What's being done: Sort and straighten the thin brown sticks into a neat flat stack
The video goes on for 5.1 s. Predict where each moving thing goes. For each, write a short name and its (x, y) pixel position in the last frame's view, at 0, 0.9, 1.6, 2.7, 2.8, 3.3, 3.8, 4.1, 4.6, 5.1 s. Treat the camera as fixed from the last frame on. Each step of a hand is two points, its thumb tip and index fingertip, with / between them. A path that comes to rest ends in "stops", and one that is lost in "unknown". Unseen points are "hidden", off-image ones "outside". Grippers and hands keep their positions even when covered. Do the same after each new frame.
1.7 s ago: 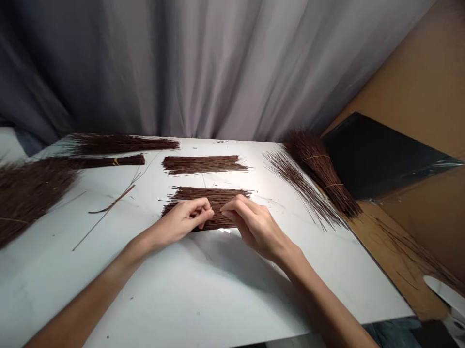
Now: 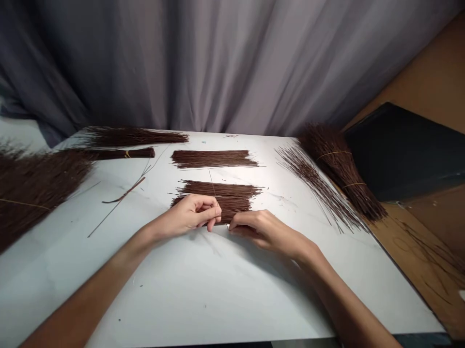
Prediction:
pair of thin brown sticks: (217, 206) (210, 204) (212, 208) (209, 216) (205, 218) (224, 226) (226, 213) (232, 213) (330, 187) hidden
left hand: (223, 209)/(216, 222) (223, 211)/(215, 218) (226, 215)/(219, 223) (226, 211)/(220, 217) (227, 208)/(222, 216) (239, 214)/(231, 219) (222, 189)/(219, 194) (222, 193)/(220, 195) (216, 201)/(219, 201) (223, 212)/(221, 188)
right hand: (239, 231)/(235, 240) (243, 210)/(242, 215) (233, 203)/(216, 191) (267, 185)/(266, 198) (265, 185)/(268, 210) (251, 188)/(251, 200) (228, 208)/(229, 211) (229, 211)/(229, 217) (331, 186)/(328, 190) (276, 192)/(273, 195)

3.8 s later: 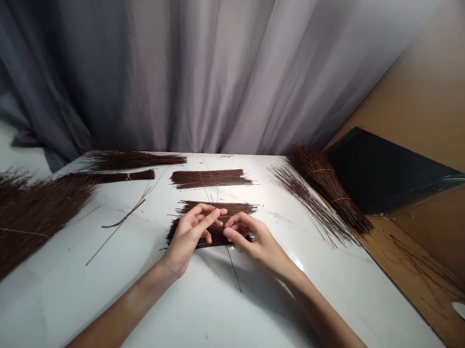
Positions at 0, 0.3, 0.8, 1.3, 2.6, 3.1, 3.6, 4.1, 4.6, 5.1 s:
pair of thin brown sticks: (225, 234) (230, 234) (320, 204) hidden hidden hidden hidden hidden hidden hidden
left hand: (220, 211)/(217, 215) (220, 214)/(218, 215) (215, 222)/(217, 221) (222, 232)/(219, 208) (224, 233)/(219, 212) (228, 253)/(220, 210) (220, 241)/(220, 215) (220, 239)/(218, 212) (220, 224)/(220, 224) (209, 213)/(210, 216)
right hand: (227, 229)/(228, 231) (228, 232)/(228, 238) (321, 203)/(319, 207) (271, 210)/(268, 213) (227, 224)/(225, 216) (226, 228)/(227, 225) (226, 224)/(227, 227) (222, 224)/(225, 227) (223, 219)/(225, 223) (234, 201)/(232, 200)

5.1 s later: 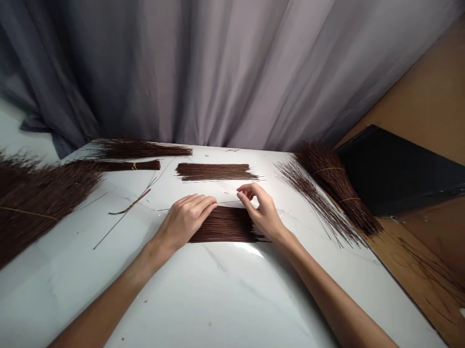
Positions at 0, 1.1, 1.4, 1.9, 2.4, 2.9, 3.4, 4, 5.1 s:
thin brown stick: hidden (215, 180) (217, 186) (220, 189) (232, 186) (233, 187) (205, 204) (208, 205) (209, 205)
left hand: (215, 205)/(216, 208) (218, 213)/(218, 217) (215, 210)/(215, 215) (214, 211)/(214, 215) (215, 210)/(216, 215) (217, 213)/(219, 218) (208, 203)/(211, 208) (217, 200)/(214, 209) (216, 197)/(216, 207)
right hand: (241, 194)/(238, 193) (222, 183)/(221, 183) (222, 186)/(223, 184) (231, 189)/(232, 179) (240, 190)/(247, 187) (243, 191)/(243, 191) (240, 176)/(241, 180) (232, 215)/(229, 216) (235, 215)/(233, 220)

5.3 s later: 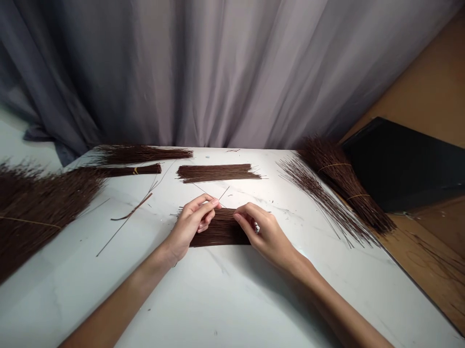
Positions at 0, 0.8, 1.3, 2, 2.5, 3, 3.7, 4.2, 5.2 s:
thin brown stick: (212, 201) (213, 200) (214, 200) (215, 201) (215, 200) (221, 205) (225, 215) (216, 207) (223, 216)
thin brown stick: (211, 208) (212, 207) (213, 208) (215, 207) (214, 207) (219, 217) (222, 229) (215, 214) (221, 226)
left hand: (219, 199)/(219, 210) (219, 199)/(219, 210) (220, 200)/(220, 210) (222, 200)/(221, 210) (219, 199)/(219, 210) (226, 207)/(224, 222) (233, 224)/(226, 236) (225, 209)/(224, 216) (231, 219)/(233, 231)
right hand: (239, 217)/(238, 222) (238, 218)/(238, 224) (239, 217)/(239, 223) (241, 216)/(237, 223) (241, 216)/(237, 221) (245, 213)/(242, 221) (244, 226)/(241, 231) (243, 229)/(240, 234) (247, 241)/(248, 246)

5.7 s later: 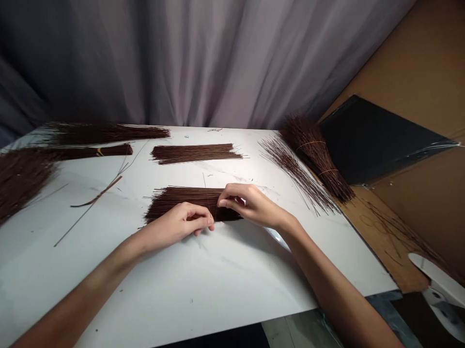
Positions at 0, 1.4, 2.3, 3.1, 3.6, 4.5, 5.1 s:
thin brown stick: (208, 212) (192, 194) hidden hidden (205, 197) (204, 205) (204, 207)
thin brown stick: hidden hidden hidden hidden (229, 191) (219, 198) (202, 207)
left hand: (215, 219)/(213, 233) (213, 200)/(206, 209) (214, 209)/(209, 216) (210, 205)/(204, 212) (210, 195)/(208, 205) (215, 201)/(216, 215) (190, 175)/(191, 181)
right hand: (222, 205)/(223, 209) (233, 195)/(231, 201) (212, 198)/(195, 190) (228, 193)/(220, 193) (236, 176)/(231, 196) (230, 178)/(230, 188) (204, 205)/(205, 212)

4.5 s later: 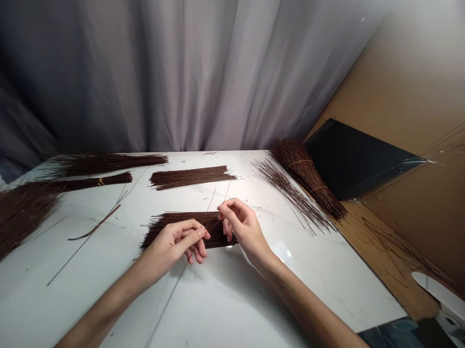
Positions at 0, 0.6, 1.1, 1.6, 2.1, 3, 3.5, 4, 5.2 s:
thin brown stick: (198, 232) (197, 235) (287, 187) (300, 194) hidden hidden hidden hidden hidden
thin brown stick: (212, 224) (195, 235) (287, 187) (300, 194) hidden hidden hidden hidden hidden
thin brown stick: hidden hidden hidden hidden hidden hidden (196, 184) (206, 179) (179, 219)
left hand: (208, 228)/(210, 242) (183, 204)/(185, 209) (195, 226)/(199, 229) (197, 224)/(200, 227) (195, 227)/(195, 232) (189, 219)/(192, 225) (194, 224)/(199, 227) (186, 216)/(192, 221) (188, 208)/(190, 218)
right hand: (221, 204)/(222, 213) (197, 233)/(199, 240) (282, 185)/(281, 187) (301, 192)/(300, 194) (297, 191)/(299, 191) (216, 186)/(213, 185) (207, 181)/(207, 183) (217, 173)/(214, 177) (204, 218)/(203, 220)

